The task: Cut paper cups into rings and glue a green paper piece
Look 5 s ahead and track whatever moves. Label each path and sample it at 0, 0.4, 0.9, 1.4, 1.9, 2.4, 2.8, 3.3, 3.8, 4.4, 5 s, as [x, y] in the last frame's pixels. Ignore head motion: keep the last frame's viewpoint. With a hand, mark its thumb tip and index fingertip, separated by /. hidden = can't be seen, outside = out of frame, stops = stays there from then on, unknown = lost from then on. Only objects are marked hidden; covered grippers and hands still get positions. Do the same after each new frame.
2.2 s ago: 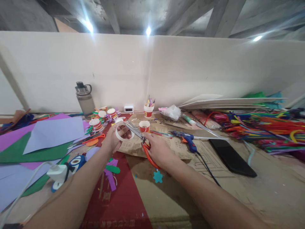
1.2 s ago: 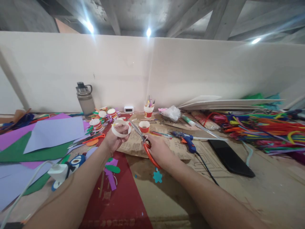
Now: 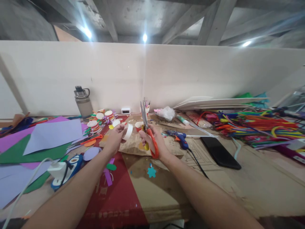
red and yellow handled scissors: [147, 128] [146, 130] [147, 128] [148, 127] [147, 128] [144, 130] [138, 137] [137, 137] stops
white paper cup ring: [127, 132] [134, 134] [133, 136] [133, 134] [133, 136] [130, 138] [121, 129] stops
left hand: [130, 128]/[127, 130] [135, 130]/[132, 133] [136, 134]/[135, 134] [133, 130]/[132, 133] [127, 125]/[132, 128] [135, 131]/[134, 132] [124, 124]/[121, 122] [124, 124]/[121, 123] [127, 125]/[123, 124] [123, 124]/[120, 123] [124, 123]/[120, 123]
right hand: [139, 132]/[142, 127] [136, 135]/[141, 130] [137, 135]/[138, 130] [140, 130]/[141, 129] [137, 134]/[142, 133] [137, 132]/[139, 134] [133, 141]/[135, 137] [133, 143]/[135, 142] stops

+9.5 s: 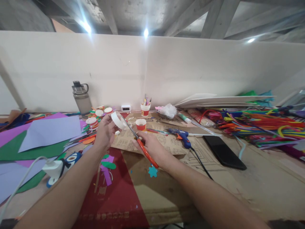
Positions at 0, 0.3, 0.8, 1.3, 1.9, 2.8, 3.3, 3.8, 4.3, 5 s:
long thin white paper strip: hidden hidden hidden hidden hidden hidden [145, 128] [147, 129] [148, 130] [152, 133]
left hand: [123, 120]/[119, 118] [125, 121]/[121, 120] [126, 121]/[120, 123] [123, 119]/[120, 121] [126, 121]/[122, 123] [127, 121]/[122, 123] stops
right hand: [134, 141]/[134, 142] [134, 141]/[133, 139] [134, 141]/[134, 141] [136, 142]/[134, 138] [137, 141]/[135, 135] [138, 140]/[135, 134] [139, 141]/[135, 135] [137, 140]/[136, 132] stops

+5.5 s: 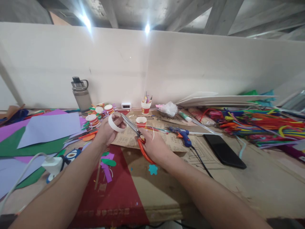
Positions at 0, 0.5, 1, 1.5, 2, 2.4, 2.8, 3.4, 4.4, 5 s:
red and yellow handled scissors: [138, 133] [138, 134] [138, 133] [138, 133] [138, 134] [138, 133] [138, 133] [139, 133] [143, 129] [149, 127]
white paper cup ring: [117, 122] [114, 120] [117, 122] [117, 121] [114, 120] [117, 123] [116, 122] [117, 122] [121, 121] [134, 131]
long thin white paper strip: [152, 130] [151, 130] [154, 132] [154, 132] [153, 133] [158, 135] [158, 135] [161, 137] [163, 135] [141, 131]
left hand: [125, 118]/[122, 120] [122, 114]/[120, 116] [125, 119]/[123, 120] [125, 118]/[122, 121] [123, 115]/[120, 117] [126, 118]/[122, 120] [124, 116]/[122, 118] [125, 119]/[123, 117] [119, 120]/[115, 119] [135, 124]/[128, 125]
right hand: [139, 137]/[137, 129] [139, 138]/[136, 129] [139, 138]/[136, 129] [140, 138]/[137, 129] [139, 138]/[136, 130] [139, 137]/[136, 130] [140, 138]/[136, 129] [139, 137]/[137, 129] [137, 132]/[138, 130] [139, 129]/[144, 127]

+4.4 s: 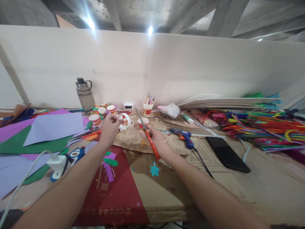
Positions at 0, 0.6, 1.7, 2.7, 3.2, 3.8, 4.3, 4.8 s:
red and yellow handled scissors: [145, 130] [151, 128] [151, 123] [160, 119] [155, 122] [151, 124] stops
white paper cup ring: [124, 122] [136, 131] [129, 126] [129, 121] [122, 117] [129, 131] stops
long thin white paper strip: [165, 136] [144, 131] [142, 134] [139, 141] [139, 141] [139, 141] [139, 149] [143, 151]
left hand: [122, 120]/[117, 119] [137, 125]/[130, 125] [131, 128]/[128, 128] [130, 124]/[125, 122] [119, 119]/[120, 119] [127, 124]/[125, 123] [142, 147]/[139, 146] [147, 142]/[145, 148]
right hand: [139, 132]/[140, 131] [141, 130]/[146, 128] [152, 118]/[146, 130] [153, 119]/[155, 120] unknown

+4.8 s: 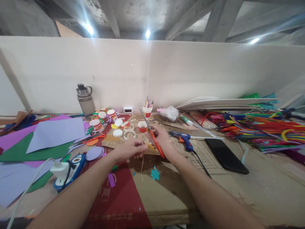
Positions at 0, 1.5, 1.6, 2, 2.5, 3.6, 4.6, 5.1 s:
red and yellow handled scissors: [151, 131] [129, 136] [130, 136] [127, 135] [111, 126] [113, 130] [109, 129] [123, 129]
long thin white paper strip: [143, 156] [143, 162] [144, 163] [143, 165] [134, 171] [146, 171] [141, 176] [141, 175]
left hand: [147, 147]/[146, 153] [130, 127]/[132, 131] [131, 128]/[133, 132] [128, 128]/[131, 131] [107, 118]/[112, 119] [108, 126]/[112, 125] [102, 122]/[107, 123] [124, 123]/[125, 123]
right hand: [146, 133]/[146, 131] [143, 135]/[145, 126] [142, 137]/[144, 129] [146, 135]/[145, 139] [139, 161]/[138, 166] [140, 140]/[135, 133] [139, 165]/[139, 169] [130, 143]/[127, 126]

